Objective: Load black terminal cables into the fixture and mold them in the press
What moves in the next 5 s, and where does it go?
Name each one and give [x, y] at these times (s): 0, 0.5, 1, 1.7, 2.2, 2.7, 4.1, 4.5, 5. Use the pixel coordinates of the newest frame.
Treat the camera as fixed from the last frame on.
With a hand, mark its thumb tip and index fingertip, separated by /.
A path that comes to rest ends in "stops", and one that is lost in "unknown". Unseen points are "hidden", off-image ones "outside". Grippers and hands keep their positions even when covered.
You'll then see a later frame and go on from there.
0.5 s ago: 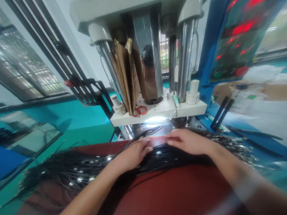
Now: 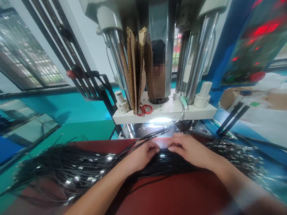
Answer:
bunch of black cables with metal terminals: [164, 149] [164, 149] [166, 148] [164, 146] [164, 146] [163, 145] [182, 135] [194, 157] [207, 174]
left hand: [158, 148]/[160, 151] [159, 151]/[159, 152] [161, 153]/[161, 152] [158, 150]/[159, 152] [157, 149]/[158, 151] [156, 148]/[159, 146] [156, 144]/[158, 141] [169, 189]/[168, 190] [227, 202]/[215, 189]
right hand: [170, 147]/[167, 148] [170, 149]/[172, 151] [173, 148]/[170, 148] [172, 146]/[169, 145] [171, 146]/[168, 146] [171, 146]/[164, 143] [220, 134]/[214, 132] [224, 137]/[223, 140] [258, 147]/[255, 117]

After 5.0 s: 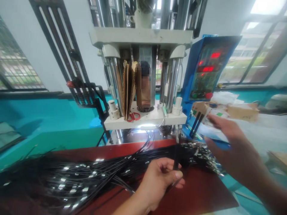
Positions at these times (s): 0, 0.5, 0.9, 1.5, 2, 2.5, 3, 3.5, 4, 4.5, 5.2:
bunch of black cables with metal terminals: [176, 160] [172, 153] [173, 151] [171, 153] [176, 155] [176, 157] [178, 160] [178, 161] [179, 163] [180, 166] [180, 168]
left hand: [185, 173]/[181, 170] [179, 166]/[170, 166] [177, 166]/[170, 166] [176, 164]/[170, 163] [175, 162]/[171, 165] [173, 160]/[167, 164] [172, 161]/[163, 165] [171, 162]/[173, 156] [172, 163]/[172, 160] [172, 158]/[171, 165] [169, 159]/[172, 167]
right hand: [201, 137]/[199, 120] [184, 158]/[178, 142] [183, 142]/[174, 137] [173, 141]/[172, 140] [169, 137]/[172, 144] [170, 138]/[173, 145] [170, 143]/[170, 143] [170, 143]/[172, 149] [170, 145]/[172, 153] [170, 148]/[172, 155] [172, 150]/[173, 156]

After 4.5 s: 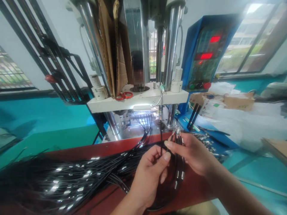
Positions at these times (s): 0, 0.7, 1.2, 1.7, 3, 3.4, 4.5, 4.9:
bunch of black cables with metal terminals: [177, 161] [177, 163] [177, 164] [178, 164] [165, 153] [161, 149] [170, 154] [165, 164]
left hand: [168, 154]/[167, 160] [165, 155]/[168, 162] [168, 160]/[171, 159] [167, 155]/[167, 164] [170, 173]/[164, 175] [167, 177]/[161, 172] [170, 166]/[166, 169] [177, 190]/[172, 184]
right hand: [166, 144]/[168, 150] [168, 146]/[169, 152] [168, 146]/[169, 153] [168, 147]/[169, 152] [153, 131]/[152, 127] [144, 124]/[145, 121] [164, 125]/[164, 128] [154, 144]/[155, 147]

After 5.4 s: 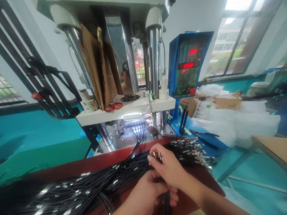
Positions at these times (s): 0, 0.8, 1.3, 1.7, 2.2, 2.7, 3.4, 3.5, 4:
bunch of black cables with metal terminals: [163, 179] [155, 183] [151, 184] [148, 187] [155, 193] [157, 192] [158, 190] [159, 190] [154, 190]
long metal fixture bar: hidden [177, 132] [176, 131] [172, 166] [167, 163] [165, 163] [164, 163] [164, 163] [170, 164]
left hand: [175, 184]/[173, 181] [160, 178]/[158, 179] [158, 178]/[155, 178] [160, 177]/[159, 179] [170, 186]/[167, 197] [172, 190]/[169, 204] [172, 190]/[167, 201] [172, 190]/[167, 199] [166, 187]/[164, 184]
right hand: [150, 159]/[151, 159] [178, 135]/[175, 136] [181, 139]/[179, 142] [173, 164]/[166, 159] [171, 166]/[165, 157] [170, 167]/[165, 158] [170, 169]/[164, 157] [169, 170]/[164, 158] [175, 164]/[170, 157]

